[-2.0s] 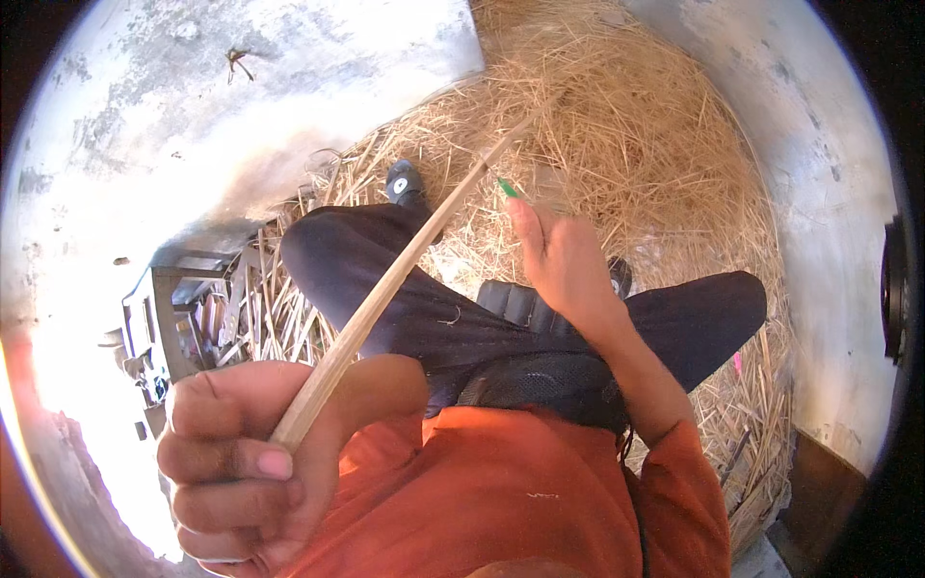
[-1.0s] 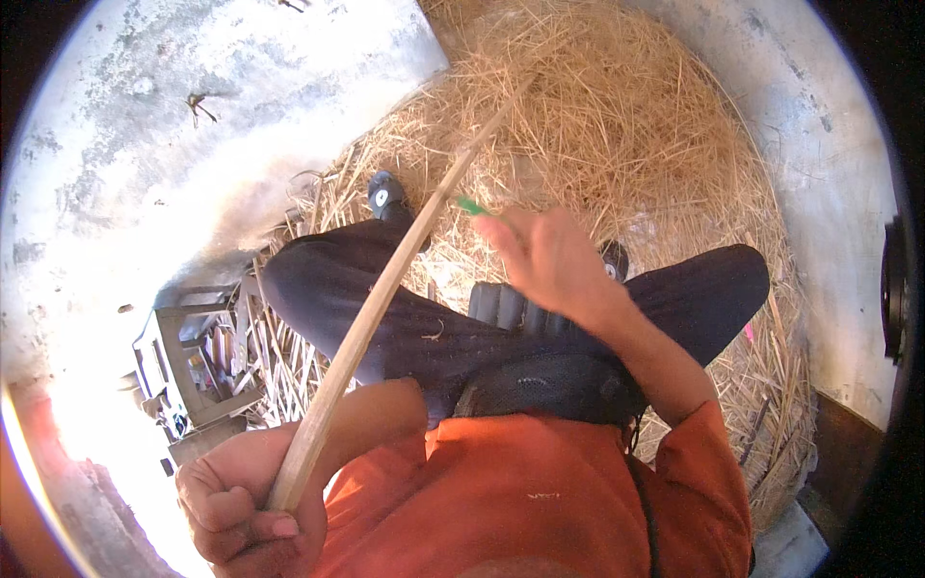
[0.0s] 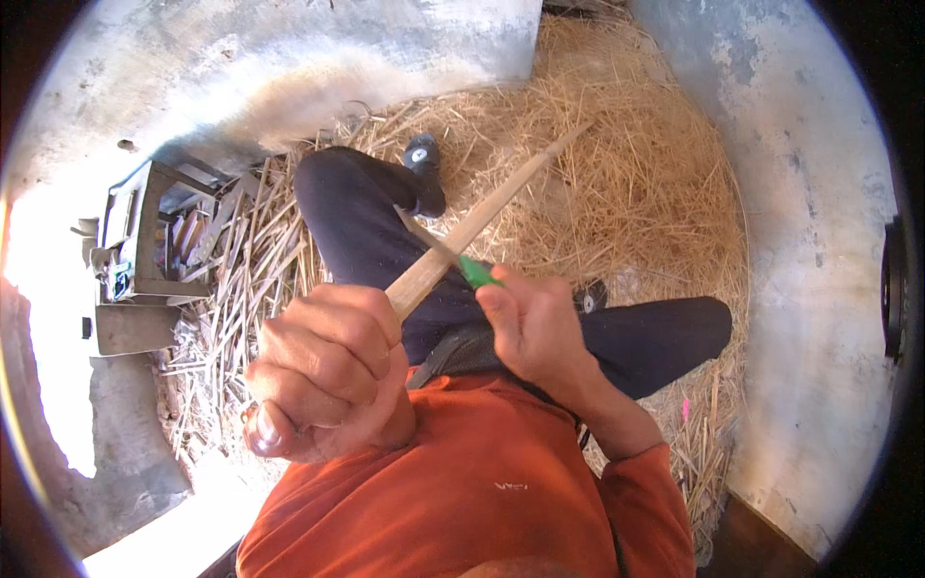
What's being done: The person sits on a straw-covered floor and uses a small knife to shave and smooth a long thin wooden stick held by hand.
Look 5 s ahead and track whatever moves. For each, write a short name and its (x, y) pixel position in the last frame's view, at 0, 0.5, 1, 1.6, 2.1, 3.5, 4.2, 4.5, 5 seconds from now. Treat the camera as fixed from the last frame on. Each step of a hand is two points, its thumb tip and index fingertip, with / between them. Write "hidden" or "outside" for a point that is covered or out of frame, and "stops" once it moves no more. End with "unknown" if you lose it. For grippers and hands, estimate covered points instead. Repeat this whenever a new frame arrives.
long thin wooden stick: (465, 234) (456, 251) (496, 198) (494, 144) (499, 130) (508, 116) (564, 118) (507, 95) (505, 125)
green utility knife: (476, 273) (557, 192) (516, 229) (520, 197) (523, 178) (524, 169) (529, 198) (568, 184) (522, 173)
left hand: (257, 428)/(344, 418) (261, 410)/(330, 418) (218, 401)/(316, 404) (148, 273)/(273, 358) (136, 247)/(268, 333) (153, 225)/(302, 303) (110, 275)/(309, 370) (96, 168)/(244, 245) (101, 242)/(269, 288)
right hand: (471, 294)/(497, 304) (553, 208)/(558, 236) (523, 239)/(526, 253) (540, 202)/(546, 226) (527, 187)/(535, 208) (523, 182)/(541, 204) (522, 218)/(544, 231) (569, 200)/(573, 221) (522, 193)/(545, 212)

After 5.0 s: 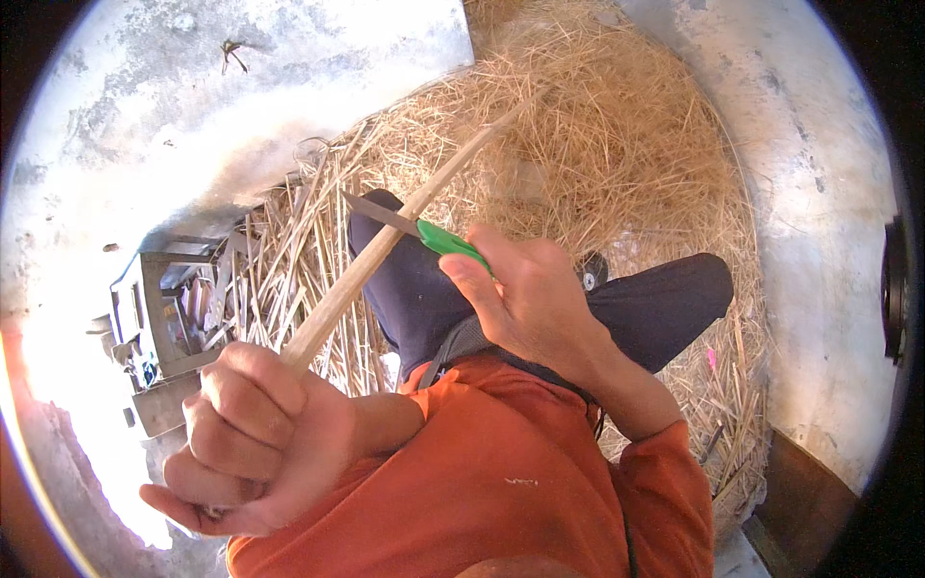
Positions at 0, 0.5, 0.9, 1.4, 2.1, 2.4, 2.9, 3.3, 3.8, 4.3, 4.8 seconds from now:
long thin wooden stick: (386, 241) (386, 217) (391, 212) (393, 205) (337, 246) (370, 191) (383, 173) (364, 177) (379, 183) (386, 162) (368, 159)
green utility knife: (444, 241) (506, 184) (555, 178) (491, 175) (487, 196) (584, 164) (446, 164) (535, 173) (466, 160) (511, 163) (468, 149)
left hand: (155, 496)/(249, 484) (142, 475)/(244, 480) (147, 458)/(243, 460) (130, 455)/(226, 456) (145, 458)/(240, 455) (130, 449)/(203, 440) (97, 391)/(176, 423) (117, 408)/(190, 417) (114, 419)/(210, 427) (104, 359)/(183, 394) (93, 367)/(167, 400)
right hand: (445, 270)/(481, 269) (499, 202)/(519, 207) (577, 177)/(549, 228) (490, 181)/(509, 187) (483, 205)/(493, 217) (584, 164)/(595, 185) (458, 174)/(477, 193) (538, 196)/(548, 202) (473, 171)/(491, 190) (513, 161)/(516, 168) (470, 158)/(496, 168)

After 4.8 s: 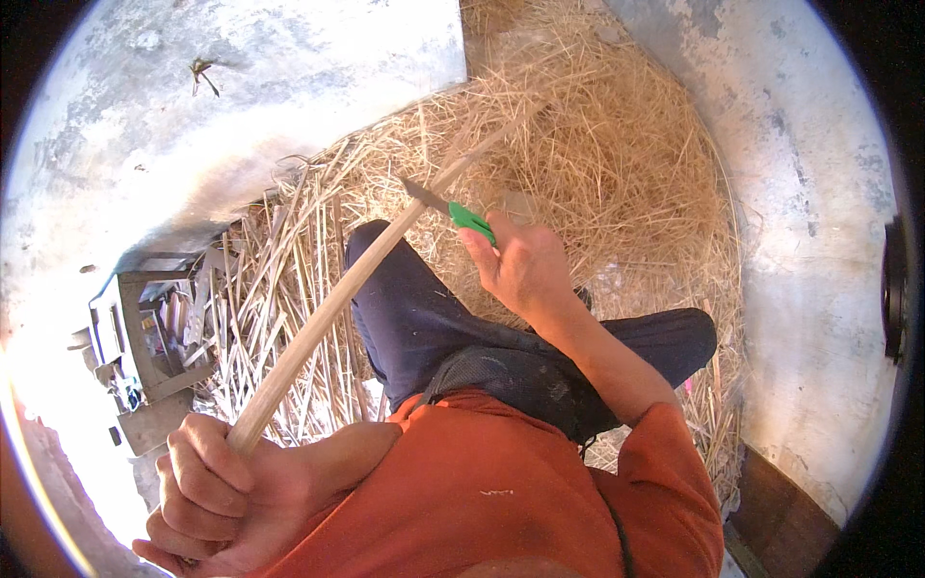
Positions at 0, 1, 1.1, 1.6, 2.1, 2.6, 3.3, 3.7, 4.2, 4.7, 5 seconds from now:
long thin wooden stick: (364, 267) (375, 281) (378, 287) (392, 300) (369, 269) (377, 142) (389, 245) (400, 288) (389, 308) (347, 283) (378, 354)
green utility knife: (468, 220) (478, 220) (489, 189) (494, 217) (501, 156) (574, 192) (519, 192) (523, 204) (498, 196) (521, 224) (516, 280)
left hand: (139, 538)/(211, 544) (144, 537)/(223, 543) (163, 570)/(232, 556) (164, 571)/(244, 556) unknown
right hand: (471, 233)/(497, 241) (488, 237)/(495, 251) (490, 204)/(509, 223) (510, 222)/(493, 260) (505, 174)/(503, 190) (577, 195)/(575, 220) (519, 204)/(522, 211) (545, 191)/(525, 243) (506, 212)/(513, 248) (518, 231)/(519, 248) (516, 307)/(506, 330)

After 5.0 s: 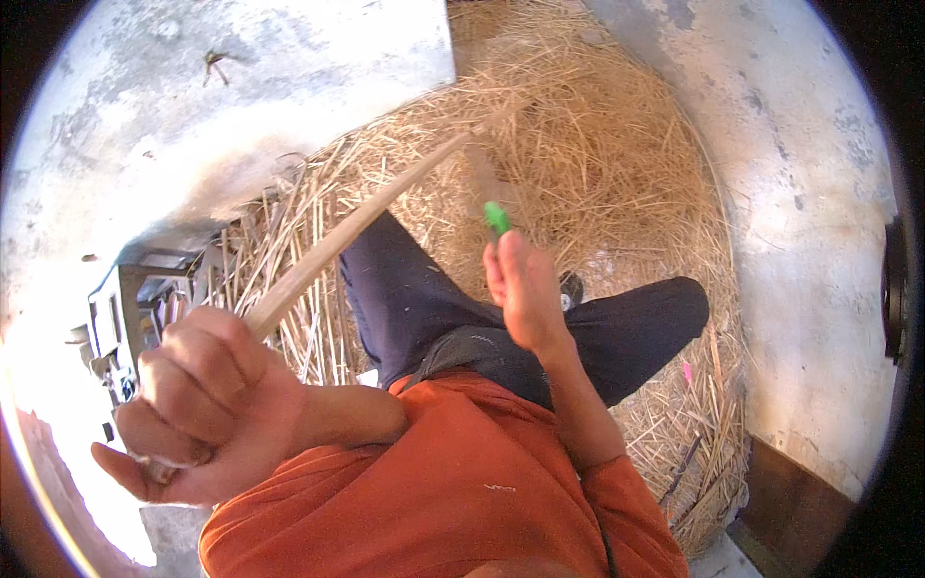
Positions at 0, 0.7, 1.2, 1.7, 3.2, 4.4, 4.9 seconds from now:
long thin wooden stick: (360, 220) (375, 233) (367, 223) (384, 212) (390, 225) (383, 247) (386, 225)
green utility knife: (497, 220) (449, 222) (465, 192) (468, 166) (397, 308) (433, 258) (487, 169)
left hand: (104, 450)/(198, 451) (149, 470)/(230, 463) (134, 450)/(215, 455) (130, 457)/(214, 454) (132, 475)/(229, 473) (150, 478)/(247, 470) (143, 482)/(231, 463)
right hand: (497, 240)/(491, 274) (451, 243)/(466, 258) (460, 223)/(476, 227) (474, 175)/(486, 201) (396, 311)/(438, 303) (444, 267)/(452, 262) (489, 182)/(499, 211)

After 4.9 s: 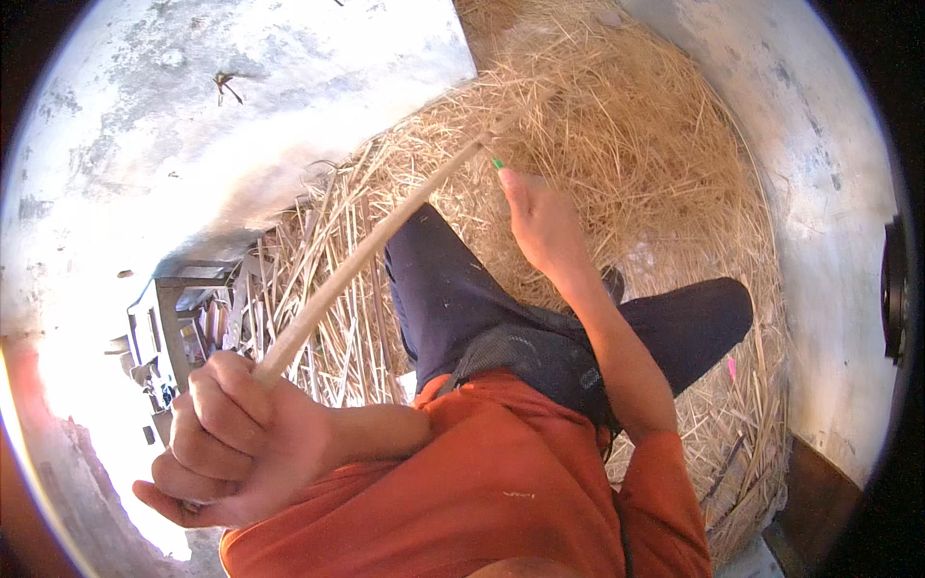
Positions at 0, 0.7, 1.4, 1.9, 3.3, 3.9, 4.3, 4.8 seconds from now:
long thin wooden stick: (371, 246) (411, 263) (427, 253) (414, 258) (380, 273) (354, 342) (384, 334) (363, 339)
green utility knife: (499, 166) (482, 234) (490, 245) (489, 211) (411, 304) (519, 193) (473, 280) (461, 254)
left hand: (151, 496)/(228, 483) (229, 569)/(276, 525) (242, 537)/(265, 500) (220, 528)/(264, 495) (180, 490)/(249, 481) (188, 513)/(264, 497) (202, 539)/(294, 533) (189, 504)/(269, 500)
right hand: (501, 180)/(517, 210) (479, 266)/(501, 273) (505, 252)/(518, 269) (499, 230)/(498, 237) (406, 317)/(449, 312) (522, 214)/(544, 227) (481, 303)/(494, 311) (451, 270)/(482, 263)

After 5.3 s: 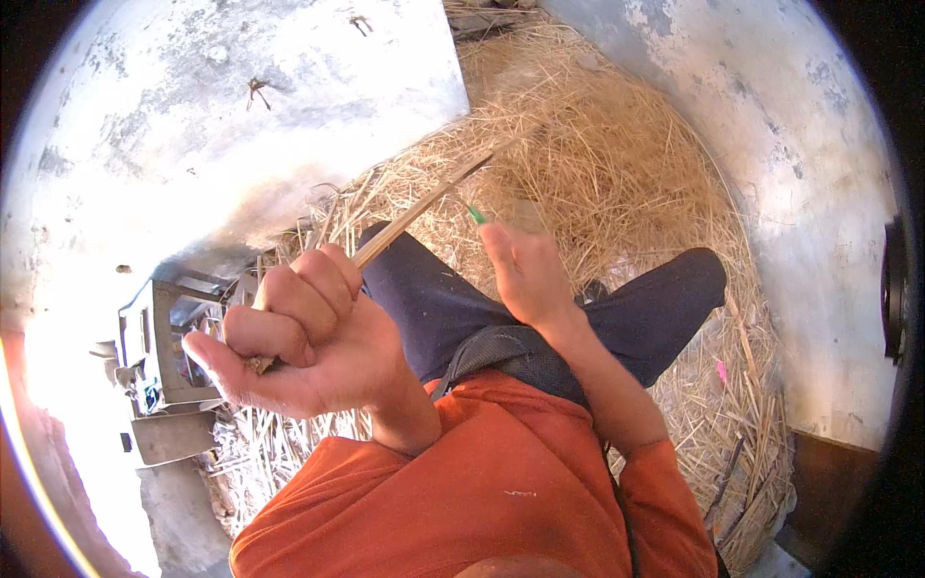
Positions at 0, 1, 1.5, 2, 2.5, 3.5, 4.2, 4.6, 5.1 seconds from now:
long thin wooden stick: (405, 221) (420, 178) (404, 190) (439, 187) (428, 193) (427, 196) (413, 200) (410, 208) (405, 202)
green utility knife: (477, 217) (451, 213) (518, 198) (514, 165) (479, 202) (518, 184) (482, 182) (461, 182) (535, 169)
left hand: (196, 342)/(295, 362) (169, 315)/(278, 342) (164, 339)/(253, 350) (190, 370)/(294, 366) (187, 381)/(284, 364) (191, 344)/(293, 351) (181, 352)/(258, 355) (189, 338)/(263, 359) (184, 325)/(253, 352)
right hand: (486, 231)/(492, 253) (462, 220)/(479, 243) (504, 212)/(523, 236) (527, 180)/(540, 217) (505, 197)/(514, 205) (512, 189)/(529, 206) (621, 201)/(632, 220) (488, 182)/(497, 197) (540, 174)/(541, 185)

